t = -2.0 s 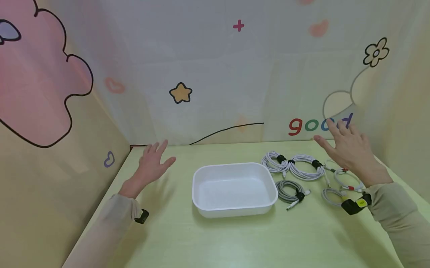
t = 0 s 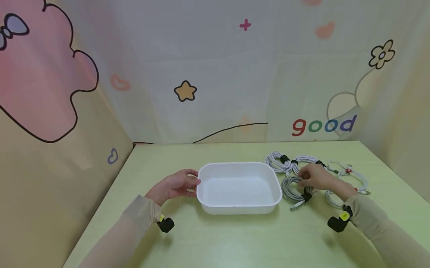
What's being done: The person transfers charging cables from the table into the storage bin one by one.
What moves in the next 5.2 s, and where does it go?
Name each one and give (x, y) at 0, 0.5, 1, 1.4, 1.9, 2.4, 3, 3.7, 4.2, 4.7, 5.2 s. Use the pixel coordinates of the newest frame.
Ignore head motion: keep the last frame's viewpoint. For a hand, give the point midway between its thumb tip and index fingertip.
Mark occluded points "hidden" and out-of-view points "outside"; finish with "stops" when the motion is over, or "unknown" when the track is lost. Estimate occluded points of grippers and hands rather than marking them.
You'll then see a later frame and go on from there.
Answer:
gray coiled cable with black strap: (296, 189) (295, 170) (267, 168) (246, 170) (230, 174) (220, 179) (216, 188) stops
right hand: (294, 179) (294, 164) (269, 162) (250, 163) (234, 166) (224, 171) (266, 150) (282, 160) (281, 161) (285, 157) (284, 150)

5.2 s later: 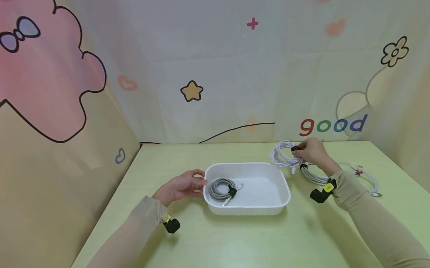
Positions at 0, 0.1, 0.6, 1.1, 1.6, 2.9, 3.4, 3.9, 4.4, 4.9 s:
white coiled cable with one black strap: (286, 155) (284, 155) (271, 160) (259, 173) (253, 183) (251, 192) stops
large white coiled cable with two black straps: (317, 173) (317, 173) (317, 173) (317, 173) (317, 173) (317, 173) (319, 171) (317, 171) (316, 170) (310, 167)
right hand: (292, 150) (290, 151) (277, 154) (264, 164) (258, 172) (324, 168) (328, 171) (325, 170) (323, 166) (316, 163)

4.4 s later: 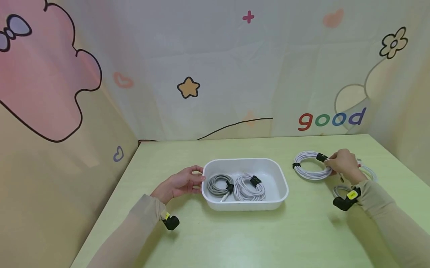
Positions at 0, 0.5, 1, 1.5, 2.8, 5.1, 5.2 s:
large white coiled cable with two black straps: (312, 165) (306, 162) (296, 157) (280, 154) (235, 172) (226, 185) (226, 185)
white cable with red ties: (365, 174) (365, 174) (365, 174) (365, 174) (365, 174) (357, 177) (356, 175)
right hand: (321, 161) (314, 158) (303, 152) (288, 149) (246, 160) (360, 169) (359, 168)

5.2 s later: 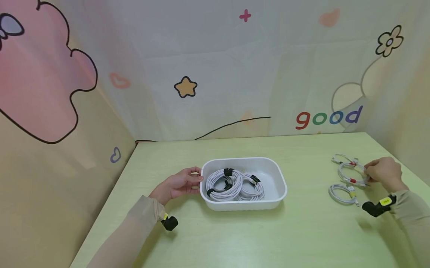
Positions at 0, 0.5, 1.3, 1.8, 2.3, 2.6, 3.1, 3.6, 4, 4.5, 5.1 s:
white cable with red ties: (353, 173) (343, 161) (315, 151) (291, 152) (270, 161) (264, 166) (259, 182) stops
small white cable with yellow tie: (343, 194) (343, 194) (343, 194) (343, 194) (343, 194) (343, 194) (343, 194) (343, 194) (343, 194) (337, 190) (325, 179)
right hand: (357, 166) (345, 156) (316, 146) (293, 147) (273, 153) (267, 158) (285, 149) (325, 167) (332, 183) (331, 181) (318, 172)

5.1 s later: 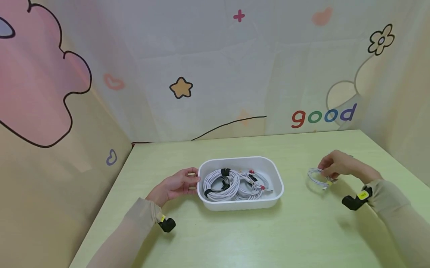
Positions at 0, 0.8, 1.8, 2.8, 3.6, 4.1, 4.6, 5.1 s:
small white cable with yellow tie: (320, 177) (295, 164) (265, 165) (256, 175) stops
right hand: (314, 170) (291, 158) (262, 157) (295, 143) (337, 161) (349, 165) (342, 165) unknown

